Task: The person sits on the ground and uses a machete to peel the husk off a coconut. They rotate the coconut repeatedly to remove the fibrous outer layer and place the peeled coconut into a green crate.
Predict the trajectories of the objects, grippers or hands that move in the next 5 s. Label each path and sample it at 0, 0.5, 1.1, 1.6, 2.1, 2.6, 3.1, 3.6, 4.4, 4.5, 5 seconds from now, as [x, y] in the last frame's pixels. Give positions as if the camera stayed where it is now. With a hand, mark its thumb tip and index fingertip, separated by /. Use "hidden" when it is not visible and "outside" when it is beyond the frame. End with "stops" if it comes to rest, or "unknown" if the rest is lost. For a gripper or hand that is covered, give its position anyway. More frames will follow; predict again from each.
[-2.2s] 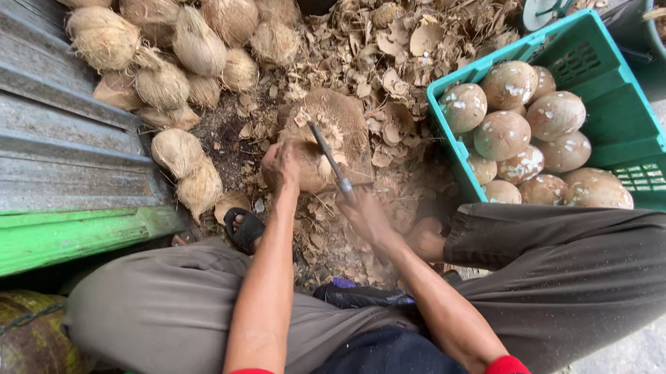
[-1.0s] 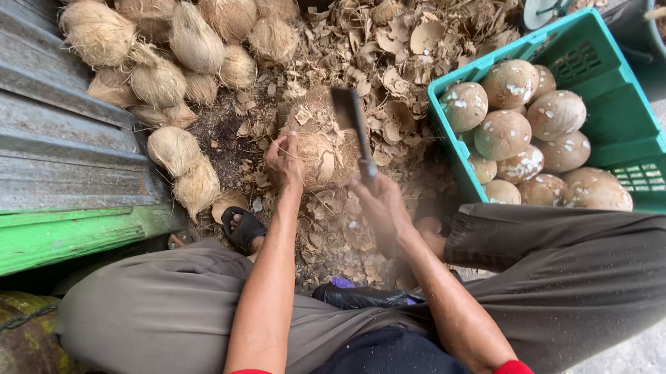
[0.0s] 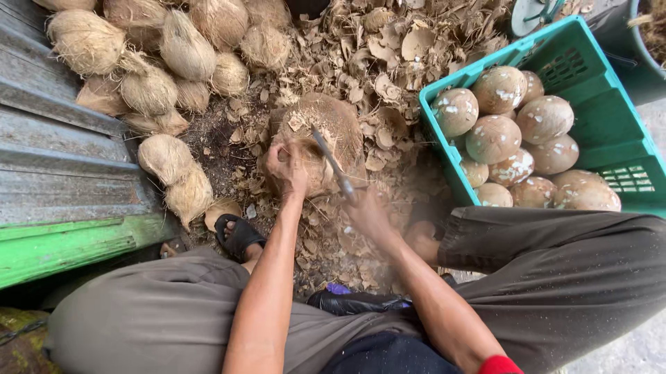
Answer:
machete with broad dark blade: [332, 162] [344, 155] [370, 121] [338, 162] [341, 151] [376, 122] [337, 156] [335, 161] [350, 142] [321, 169] [332, 165]
left hand: [290, 138]/[286, 146] [276, 137]/[282, 143] [291, 132]/[293, 142] [293, 141]/[289, 150] [292, 147]/[281, 144] [280, 133]/[281, 136] [287, 130]/[284, 140] [281, 137]/[278, 144] [280, 141]/[280, 153] [281, 141]/[280, 152] [276, 145]/[273, 156]
right hand: [344, 191]/[340, 196] [348, 192]/[351, 194] [348, 187]/[352, 201] [346, 194]/[343, 203] [346, 197]/[346, 200] [347, 183]/[354, 204] [335, 188]/[340, 203] [334, 196]/[337, 206] [336, 193]/[337, 201] [334, 203]/[332, 208] [340, 207]/[346, 219]

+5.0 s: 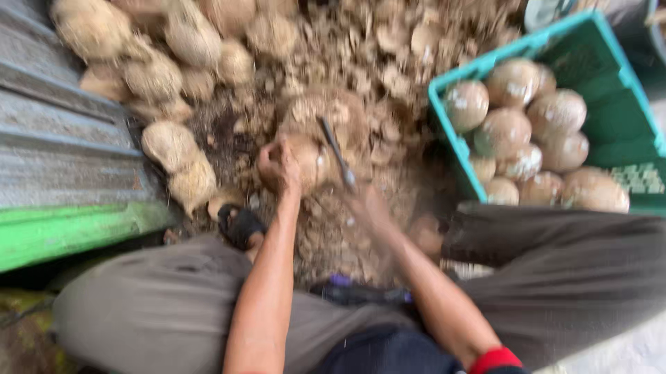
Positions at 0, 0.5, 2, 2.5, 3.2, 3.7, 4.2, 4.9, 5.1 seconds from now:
coconut with partly chipped shell: [300, 163] [305, 159] [313, 156] [300, 160] [302, 152] [294, 158] stops
machete with broad dark blade: [336, 151] [337, 146] [341, 143] [337, 149] [351, 122] [348, 124] [335, 139] [328, 153] [330, 150]
left hand: [280, 130]/[277, 141] [293, 134]/[285, 137] [287, 129]/[283, 144] [295, 132]/[283, 132] [282, 124]/[285, 138] [278, 128]/[281, 135] [274, 122]/[277, 135] [272, 131]/[275, 144] [277, 132]/[276, 148]
right hand: [343, 194]/[349, 206] [342, 194]/[347, 202] [346, 189]/[348, 196] [339, 185]/[340, 192] [340, 185]/[341, 197] [348, 173]/[347, 177] [340, 186]/[342, 197] [344, 175]/[344, 195] [339, 194]/[334, 197]

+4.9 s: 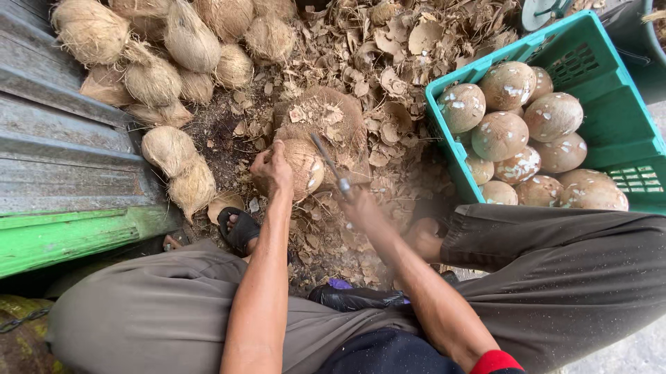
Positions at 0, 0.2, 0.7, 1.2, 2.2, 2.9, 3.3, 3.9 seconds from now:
coconut with partly chipped shell: [296, 169] [295, 171] [303, 166] [306, 160] [306, 164] [303, 166] stops
machete with broad dark blade: [328, 161] [330, 159] [348, 137] [367, 122] [342, 129] [344, 151] [330, 157] [335, 155]
left hand: [272, 140]/[275, 153] [277, 140]/[276, 157] [286, 135]/[285, 143] [290, 126]/[288, 141] [285, 136]/[284, 151] [294, 138]/[291, 146] [295, 145]/[268, 149] [303, 150]/[284, 140]
right hand: [344, 183]/[344, 203] [339, 202]/[334, 205] [345, 189]/[349, 203] [347, 185]/[349, 199] [346, 188]/[344, 197] [344, 189]/[346, 193] [338, 196]/[341, 189] [341, 204]/[343, 206]

